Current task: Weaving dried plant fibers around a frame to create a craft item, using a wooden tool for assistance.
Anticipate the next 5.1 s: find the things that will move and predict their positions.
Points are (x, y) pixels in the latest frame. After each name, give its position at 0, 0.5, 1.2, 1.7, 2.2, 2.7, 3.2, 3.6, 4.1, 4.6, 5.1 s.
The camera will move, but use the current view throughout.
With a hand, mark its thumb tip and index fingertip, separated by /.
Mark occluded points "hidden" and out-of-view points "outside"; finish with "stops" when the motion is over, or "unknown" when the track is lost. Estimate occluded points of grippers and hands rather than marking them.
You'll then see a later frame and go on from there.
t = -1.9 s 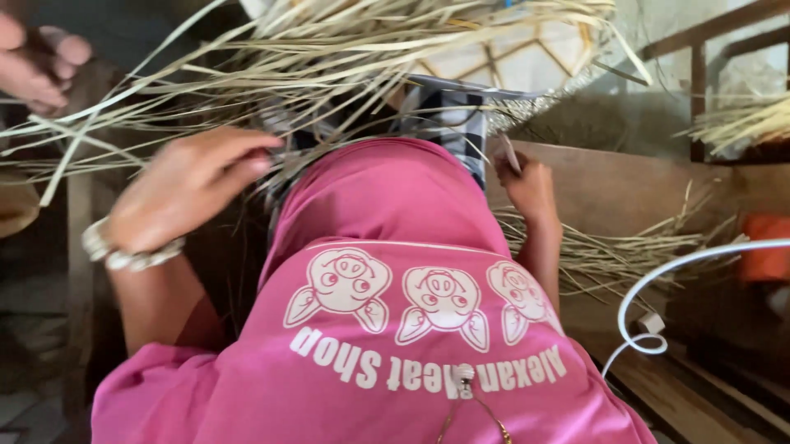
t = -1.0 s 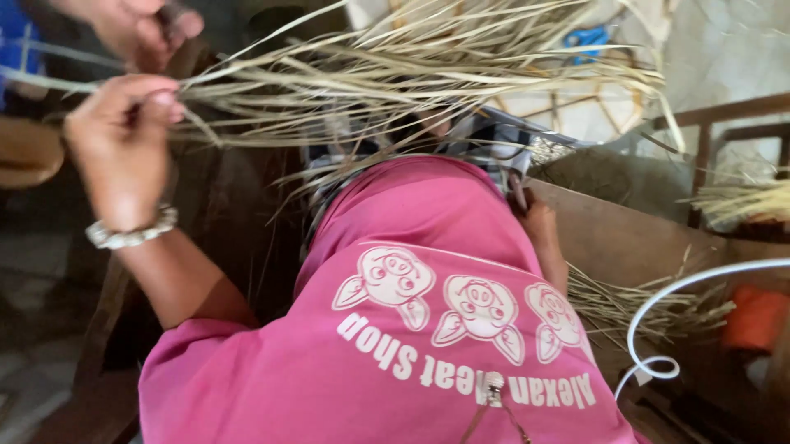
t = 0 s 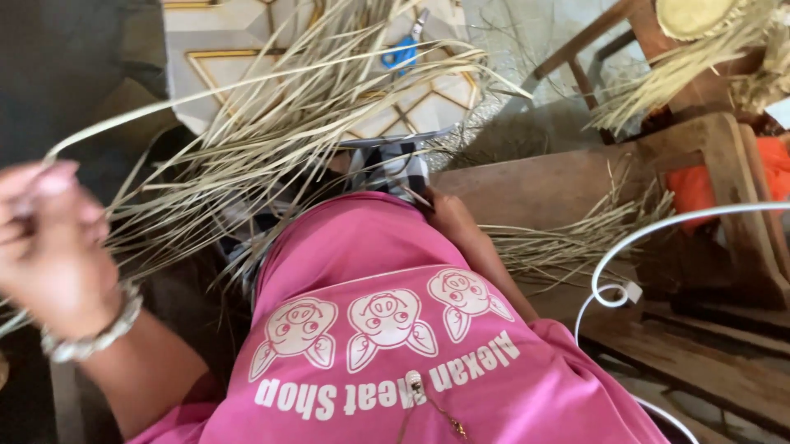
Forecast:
flat wooden scraping tool: (420, 197) (447, 177) (687, 155) (488, 126) (409, 161) (462, 131) (483, 124) (490, 133) (486, 138) (485, 135) (476, 138)
single dried fiber strip: (185, 99) (148, 181) (498, 172) (333, 65) (477, 147) (399, 158) (364, 204) (424, 135) (422, 135) (418, 144) (420, 146)
left hand: (61, 186)/(52, 179) (75, 315)/(91, 323) (239, 236)/(239, 225) (292, 156)/(298, 155) (383, 177)/(373, 180) (292, 171)/(291, 169) (374, 131)/(378, 125) (415, 142)/(417, 149) (412, 135)/(421, 134) (403, 143)/(413, 142) (408, 152)/(414, 149)
right hand: (419, 206)/(419, 200) (425, 188)/(419, 175) (673, 125)/(669, 114) (473, 154)/(470, 145) (398, 161)/(408, 162) (446, 139)/(437, 150) (452, 125)/(437, 127) (437, 140)/(432, 136) (422, 147)/(428, 135) (437, 136)/(428, 134) (423, 145)/(427, 130)

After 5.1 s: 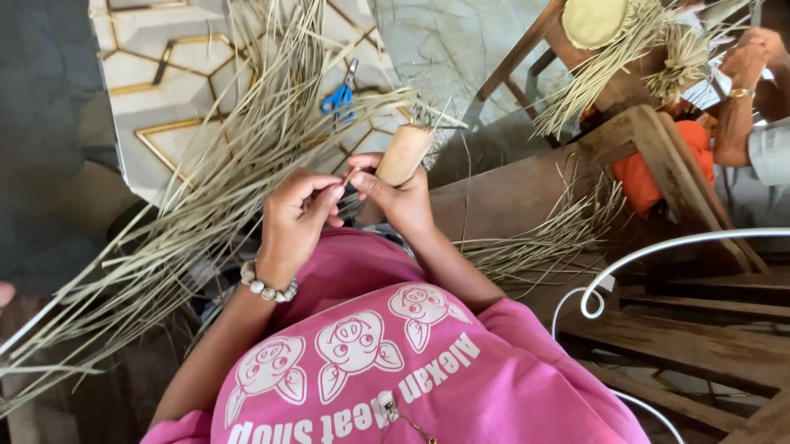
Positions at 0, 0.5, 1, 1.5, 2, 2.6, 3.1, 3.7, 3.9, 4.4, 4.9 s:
flat wooden scraping tool: (397, 164) (393, 171) (378, 173) (372, 155) (360, 168) (368, 173) (352, 185) (441, 93) (437, 126) (332, 185) (441, 88)
single dried fiber strip: (348, 179) (343, 185) (340, 182) (331, 198) (333, 166) (325, 201) (283, 205) (336, 136) (341, 130) (372, 152) (367, 184)
left hand: (337, 186)/(342, 183) (339, 191)/(337, 184) (337, 189)/(334, 183) (331, 175)/(332, 168) (324, 166)/(329, 166) (323, 173)/(319, 163) (287, 155)/(280, 150) (278, 188)/(282, 189) (277, 192)/(274, 192) (311, 202)/(314, 208) (339, 229)/(339, 236)
right hand: (351, 178)/(353, 164) (347, 182)/(355, 171) (342, 187)/(345, 179) (340, 179)/(341, 177) (334, 164)/(335, 165) (330, 173)/(341, 186) (335, 210)/(324, 187) (408, 104)/(401, 101) (434, 96)/(419, 99) (302, 195)/(321, 177) (419, 85)/(442, 93)

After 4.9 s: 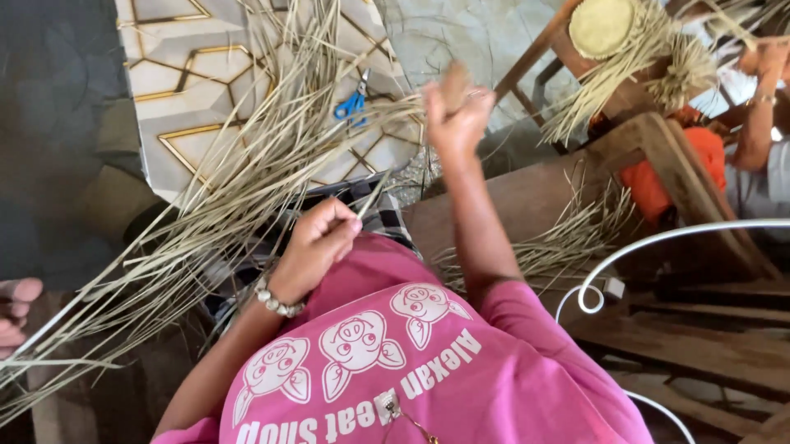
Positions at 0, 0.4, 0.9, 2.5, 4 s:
flat wooden scraping tool: (454, 94) (421, 169) (399, 154) (404, 240) (477, 130)
single dried fiber strip: (383, 185) (358, 188) (356, 190) (337, 193) (350, 144)
left hand: (356, 227)/(355, 234) (334, 211)/(332, 213) (336, 217)/(332, 223) (318, 220)/(326, 222) (284, 224)/(281, 221)
right hand: (433, 90)/(455, 98) (390, 171)/(379, 169) (367, 165)/(378, 158) (360, 222)/(350, 207) (458, 107)/(460, 110)

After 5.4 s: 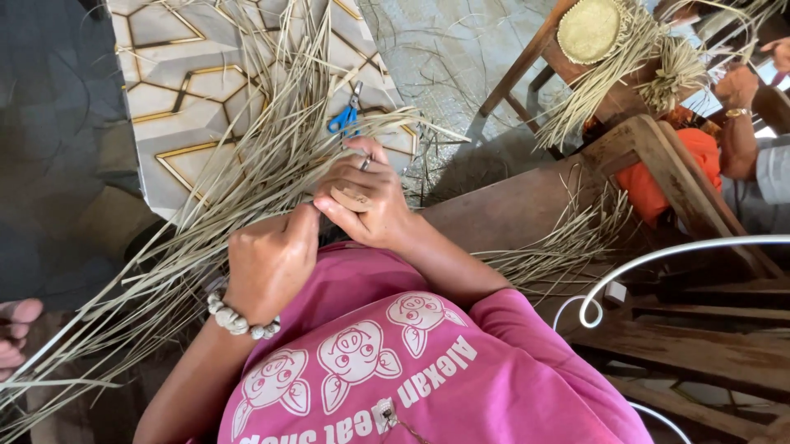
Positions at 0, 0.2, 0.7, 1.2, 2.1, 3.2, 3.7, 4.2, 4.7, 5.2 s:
flat wooden scraping tool: (352, 197) (352, 199) (338, 198) (430, 110) (414, 113) (356, 197) (375, 149) (384, 131) (396, 102) (369, 129)
single dried fiber strip: (316, 201) (315, 203) (310, 201) (345, 225) (344, 219) (321, 205) (331, 196) (326, 187) (336, 192) (337, 201)
left hand: (307, 213)/(303, 229) (311, 211)/(308, 233) (316, 220)/(315, 224) (297, 293)/(299, 297) (304, 266)/(310, 272) (316, 217)/(319, 222) (313, 219)/(314, 226) (298, 232)/(303, 237) (309, 241)/(310, 250) (314, 246)/(313, 259)
right hand: (317, 203)/(320, 205) (314, 205)/(325, 206) (314, 203)/(318, 191) (415, 102)/(415, 125) (391, 110)/(390, 126) (329, 199)/(329, 195) (356, 146)/(351, 142) (359, 132)/(357, 133) (378, 94)/(371, 109) (343, 142)/(357, 141)

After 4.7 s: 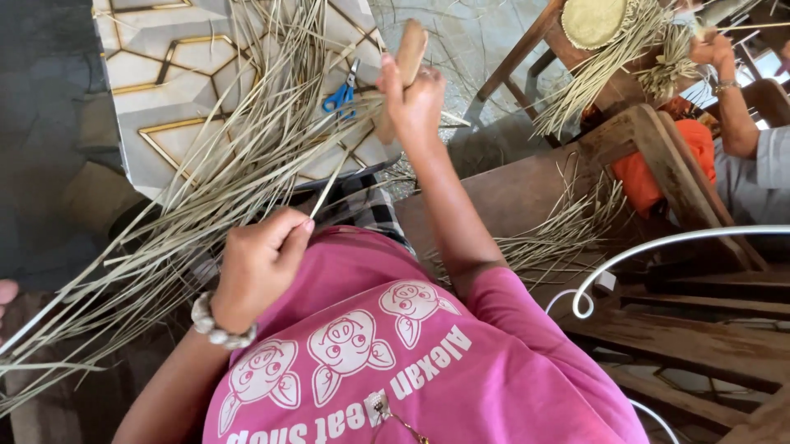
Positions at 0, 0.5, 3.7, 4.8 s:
flat wooden scraping tool: (401, 76) (372, 105) (432, 119) (487, 57)
single dried fiber strip: (337, 170) (337, 180) (362, 173) (337, 129)
left hand: (308, 221)/(309, 230) (313, 226)/(312, 240) (339, 216)/(352, 234) (231, 217)/(228, 175)
right hand: (383, 66)/(374, 83) (344, 117)/(358, 117) (429, 89)/(419, 109) (469, 54)/(464, 59)

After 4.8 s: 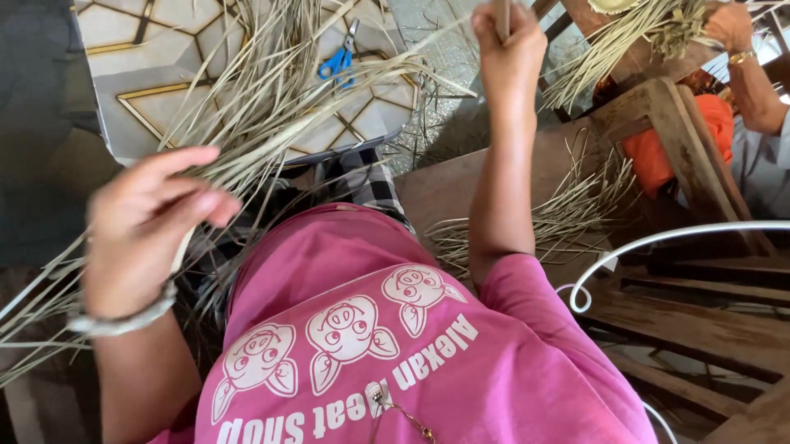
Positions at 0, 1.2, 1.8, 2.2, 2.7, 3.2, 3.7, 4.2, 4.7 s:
flat wooden scraping tool: (502, 22) (352, 102) (366, 44) (318, 130) (332, 171) (338, 59) (244, 186) (304, 127) (264, 182)
single dried fiber strip: (333, 101) (289, 157) (311, 164) (266, 182) (281, 175) (287, 192) (261, 214) (275, 166) (355, 164)
left hand: (216, 199)/(213, 152) (268, 189)/(263, 200) (256, 240)/(259, 253) (248, 204)/(232, 229) (263, 175)/(263, 185) (249, 287)/(253, 280) (266, 225)/(256, 197) (260, 200)/(263, 203) (266, 200)/(263, 197)
right hand: (482, 18)/(476, 24) (353, 82)/(327, 93) (349, 43)/(367, 68) (300, 123)/(321, 108) (305, 181)/(277, 161) (323, 71)/(343, 84) (261, 162)/(213, 165) (311, 111)/(319, 104) (245, 191)/(251, 179)

